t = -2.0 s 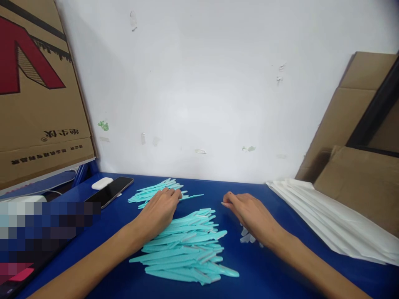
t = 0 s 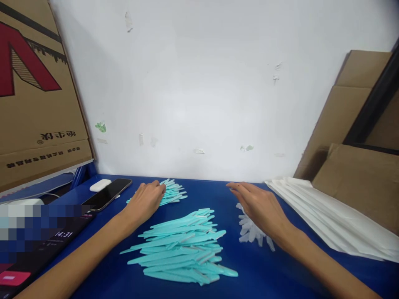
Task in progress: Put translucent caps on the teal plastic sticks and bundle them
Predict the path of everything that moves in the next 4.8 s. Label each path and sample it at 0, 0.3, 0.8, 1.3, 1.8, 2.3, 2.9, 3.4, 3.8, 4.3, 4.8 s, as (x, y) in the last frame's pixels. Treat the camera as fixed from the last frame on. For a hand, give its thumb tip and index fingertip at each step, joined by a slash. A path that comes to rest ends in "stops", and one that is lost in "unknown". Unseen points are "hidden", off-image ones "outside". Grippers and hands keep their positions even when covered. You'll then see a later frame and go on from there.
teal plastic stick: hidden hidden (179, 214) (180, 208) (192, 209) (197, 210) (171, 188) hidden hidden hidden hidden
translucent cap: hidden hidden hidden hidden (215, 204) (213, 209) (183, 183) hidden hidden hidden hidden
teal plastic stick: hidden hidden hidden hidden hidden hidden hidden hidden (183, 205) (193, 205) (197, 209)
translucent cap: hidden hidden hidden hidden hidden hidden hidden hidden hidden (223, 206) (214, 210)
left hand: (162, 191)/(163, 196) (182, 212)/(182, 209) (186, 215)/(180, 221) (184, 206)/(182, 212) (190, 207)/(188, 218) (195, 212)/(196, 217) (171, 191)/(176, 187) (182, 211)/(181, 211) (178, 204)/(177, 209) (186, 204)/(191, 206) (191, 210)/(197, 211)
right hand: (237, 192)/(229, 186) (241, 204)/(241, 209) (240, 206)/(238, 212) unknown

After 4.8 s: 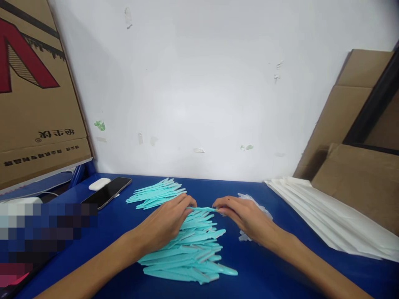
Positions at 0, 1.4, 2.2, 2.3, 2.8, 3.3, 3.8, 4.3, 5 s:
teal plastic stick: hidden (178, 212) (188, 201) (190, 202) (199, 200) (182, 190) hidden hidden hidden
translucent cap: hidden hidden (221, 205) (220, 202) (218, 200) (194, 186) hidden hidden hidden
teal plastic stick: hidden hidden hidden hidden hidden hidden hidden (182, 209) (191, 203)
left hand: (191, 209)/(197, 210) (179, 210)/(178, 211) (182, 201)/(184, 205) (185, 203)/(189, 205) (189, 203)/(196, 203) (177, 193)/(185, 188) (182, 214)/(181, 216) (178, 209)/(179, 213) (187, 205)/(189, 210)
right hand: (221, 210)/(213, 208) (245, 208)/(230, 208) (224, 204)/(219, 205) (224, 203)/(220, 203) (220, 204)/(219, 204) (228, 199)/(222, 194) (242, 202)/(234, 202) (239, 201)/(233, 201) (227, 202)/(227, 203)

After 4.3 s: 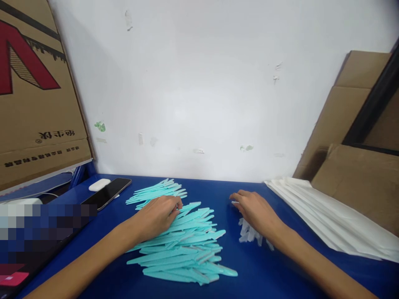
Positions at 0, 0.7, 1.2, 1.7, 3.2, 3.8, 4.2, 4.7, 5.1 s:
teal plastic stick: (181, 209) (191, 204) (194, 203) (200, 205) hidden hidden hidden hidden hidden
teal plastic stick: hidden hidden hidden hidden (177, 215) (187, 205) (196, 206) (198, 209) (199, 205)
left hand: (178, 210)/(179, 213) (187, 206)/(189, 210) (187, 204)/(192, 206) (190, 206)/(195, 205) (173, 216)/(173, 221) (181, 206)/(183, 209) (187, 209)/(189, 211) (191, 211)/(194, 214) (190, 207)/(196, 207)
right hand: (239, 201)/(232, 202) (227, 202)/(227, 204) (222, 204)/(216, 200) (226, 201)/(219, 201) unknown

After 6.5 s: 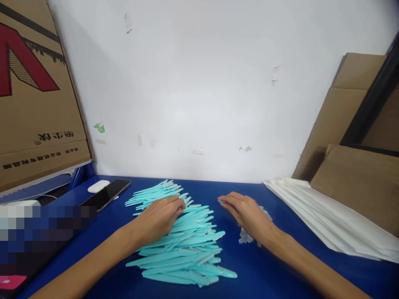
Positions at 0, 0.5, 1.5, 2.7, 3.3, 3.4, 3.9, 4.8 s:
teal plastic stick: (186, 210) (194, 207) (195, 210) hidden hidden hidden hidden hidden
translucent cap: (221, 200) (217, 203) (210, 210) hidden hidden hidden hidden hidden
teal plastic stick: hidden hidden hidden hidden (187, 207) (188, 206) (192, 206) (196, 211)
translucent cap: hidden hidden hidden hidden (224, 202) (221, 203) (216, 204) (213, 211)
left hand: (182, 208)/(183, 214) (186, 206)/(186, 213) (190, 211)/(190, 218) (182, 215)/(182, 223) (181, 206)/(183, 212) (185, 208)/(187, 207) (187, 207)/(187, 214) (189, 208)/(189, 220)
right hand: (225, 203)/(217, 200) (221, 207)/(213, 202) (221, 214)/(209, 210) (235, 203)/(226, 203) (230, 203)/(220, 198) (224, 206)/(216, 202) (222, 207)/(214, 204) (220, 215)/(217, 213)

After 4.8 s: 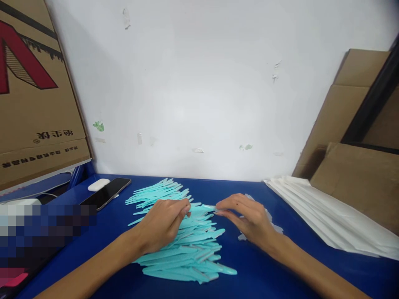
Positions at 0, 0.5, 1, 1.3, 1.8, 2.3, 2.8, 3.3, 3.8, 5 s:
teal plastic stick: (196, 208) (194, 200) hidden hidden hidden hidden hidden hidden hidden hidden
translucent cap: (213, 208) (207, 198) hidden hidden hidden hidden hidden hidden hidden hidden
teal plastic stick: hidden hidden hidden hidden (187, 212) (192, 205) (195, 206) (197, 206) (173, 194) hidden
translucent cap: hidden hidden hidden hidden (231, 202) (226, 197) (214, 206) (211, 206) hidden hidden
left hand: (189, 206)/(189, 218) (187, 202)/(190, 206) (178, 201)/(182, 201) (184, 215)/(188, 215) (181, 214)/(183, 217) (181, 206)/(184, 210) (184, 204)/(187, 210) (185, 205)/(195, 204) (167, 196)/(174, 197) (177, 211)/(180, 218)
right hand: (220, 213)/(217, 211) (218, 209)/(214, 198) (240, 197)/(241, 197) (242, 202)/(236, 201) (238, 204)/(228, 201) (232, 200)/(217, 192) (221, 210)/(211, 204) (220, 211)/(210, 205) (240, 189)/(238, 192) (242, 201)/(245, 208)

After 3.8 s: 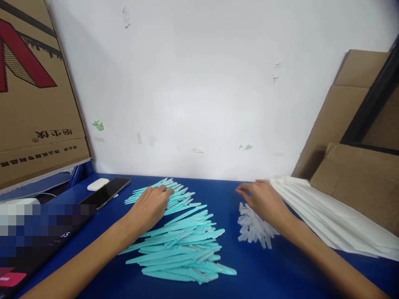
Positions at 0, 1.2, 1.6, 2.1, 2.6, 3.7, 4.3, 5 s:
teal plastic stick: hidden (184, 208) (187, 211) (190, 203) (195, 203) (196, 200) (196, 205) hidden
translucent cap: hidden (236, 198) (237, 199) (229, 198) (218, 201) (221, 197) (211, 205) hidden
left hand: (167, 196)/(174, 197) (177, 211)/(179, 218) (180, 210)/(182, 216) (180, 203)/(185, 205) (186, 204)/(188, 209) (186, 203)/(188, 208) (189, 206)/(192, 208) (189, 216)/(188, 219)
right hand: (240, 189)/(238, 193) (242, 201)/(245, 208) (240, 199)/(237, 202) (232, 197)/(228, 198) (223, 204)/(214, 200) (227, 200)/(217, 194) (220, 208)/(211, 200) (240, 204)/(244, 212)

